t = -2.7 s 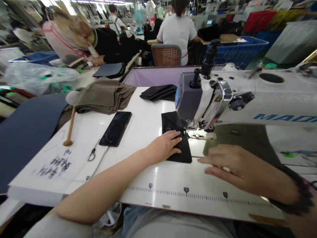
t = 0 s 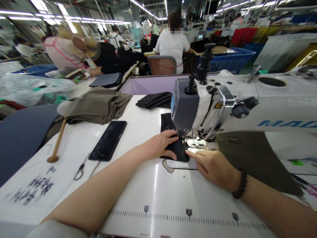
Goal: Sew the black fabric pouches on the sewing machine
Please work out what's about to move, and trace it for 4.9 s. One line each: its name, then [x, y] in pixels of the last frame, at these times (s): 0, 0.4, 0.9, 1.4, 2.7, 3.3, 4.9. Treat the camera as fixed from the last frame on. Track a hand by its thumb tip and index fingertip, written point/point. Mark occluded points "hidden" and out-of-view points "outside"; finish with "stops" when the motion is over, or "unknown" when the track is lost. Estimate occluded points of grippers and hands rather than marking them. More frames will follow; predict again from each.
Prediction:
black fabric pouch: [173, 136] [173, 136] [172, 133] [171, 125] [163, 127] [157, 156] [157, 134]
left hand: [177, 159]/[179, 137] [179, 163]/[182, 157] [178, 159]/[181, 156] [178, 151]/[180, 148] [180, 155]/[179, 148] [179, 175]/[180, 175] [177, 148]/[181, 145]
right hand: [198, 161]/[187, 153] [198, 165]/[188, 162] [196, 160]/[186, 156] [197, 156]/[186, 148] [198, 157]/[187, 149] [196, 173]/[189, 172] [196, 160]/[186, 153]

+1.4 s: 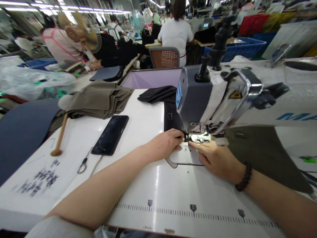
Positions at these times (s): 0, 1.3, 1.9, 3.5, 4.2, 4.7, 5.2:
black fabric pouch: [174, 120] [166, 122] [160, 151] [159, 129] [164, 110] stops
black and olive fabric pouch: [263, 153] [263, 153] [263, 153] [263, 153] [263, 153] [243, 145] [241, 199]
left hand: [181, 147]/[184, 143] [184, 150]/[183, 143] [183, 171]/[184, 170] [181, 144]/[185, 140] [171, 140]/[174, 132] [184, 203]/[193, 195] [198, 218]/[219, 207]
right hand: [202, 152]/[190, 144] [202, 153]/[191, 145] [201, 170]/[193, 168] [201, 156]/[190, 148] [219, 160]/[216, 153] [260, 174]/[254, 172] outside

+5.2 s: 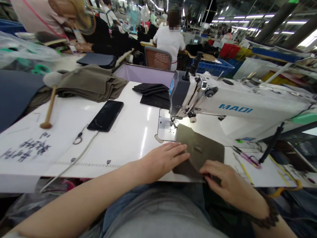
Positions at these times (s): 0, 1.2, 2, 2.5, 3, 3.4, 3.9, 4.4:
black and olive fabric pouch: [199, 153] [163, 142] [160, 143] [160, 143] [160, 143] [160, 143] [160, 142] [157, 142]
left hand: [174, 164]/[186, 157] [139, 144]/[142, 145] [134, 144]/[139, 140] [134, 146]/[139, 141] [134, 145]/[139, 140] [134, 145]/[139, 140] [134, 145]/[138, 140] [134, 143]/[138, 139]
right hand: [209, 175]/[201, 177] [183, 147]/[187, 134] [179, 145]/[178, 140] stops

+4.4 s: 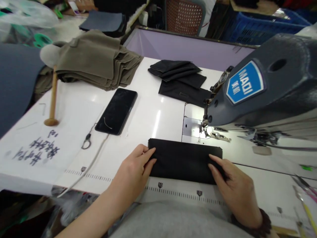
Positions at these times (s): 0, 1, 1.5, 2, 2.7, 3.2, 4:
left hand: [153, 157]/[157, 150] [155, 158]/[157, 150] [155, 157]/[157, 150] [156, 157]/[158, 149] [156, 156]/[157, 150] [156, 155]/[157, 151] [163, 160]/[170, 155]
right hand: [213, 167]/[210, 158] [214, 167]/[209, 158] [215, 167]/[209, 159] [214, 166]/[209, 159] [215, 161]/[209, 157] [216, 162]/[210, 156] [212, 159]/[213, 155]

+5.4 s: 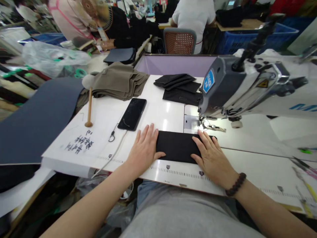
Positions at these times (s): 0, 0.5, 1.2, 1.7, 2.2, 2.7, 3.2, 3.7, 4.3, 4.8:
black and olive fabric pouch: [182, 147] [188, 125] [192, 121] [192, 120] [192, 120] [192, 118] [191, 114] [190, 108] stops
left hand: [166, 152]/[162, 133] [189, 132]/[185, 119] [199, 133]/[198, 123] [199, 133]/[199, 121] [199, 132]/[198, 120] [199, 137]/[196, 138] [199, 132]/[197, 133] [197, 127]/[195, 126] stops
right hand: [193, 153]/[193, 139] [204, 144]/[199, 140] [208, 139]/[202, 134] [207, 138]/[202, 134] [207, 139]/[202, 134] [207, 142]/[202, 140] [206, 138]/[201, 133] [205, 135]/[200, 130] stops

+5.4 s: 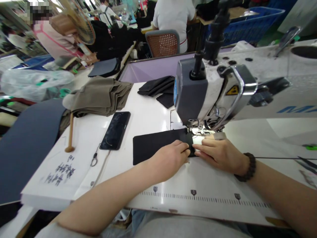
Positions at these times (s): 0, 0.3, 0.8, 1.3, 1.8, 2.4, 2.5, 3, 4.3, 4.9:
black and olive fabric pouch: [162, 145] [163, 146] [163, 137] [161, 125] [160, 124] [155, 162] [155, 165] [178, 157] [178, 128] [177, 126]
left hand: [190, 160]/[189, 155] [187, 161]/[189, 158] [183, 151]/[188, 146] [182, 136]/[184, 135] [180, 132]/[184, 128] [164, 182]/[172, 175] [155, 177]/[164, 171] [165, 154]/[168, 144] [184, 137]/[185, 127] [184, 136]/[184, 127]
right hand: [197, 153]/[194, 150] [197, 162]/[198, 160] [195, 153]/[193, 148] [194, 145]/[191, 139] [195, 146]/[191, 139] [201, 145]/[197, 143] [201, 145]/[198, 143] [198, 153]/[195, 151] [193, 146]/[189, 140] [193, 145]/[189, 139]

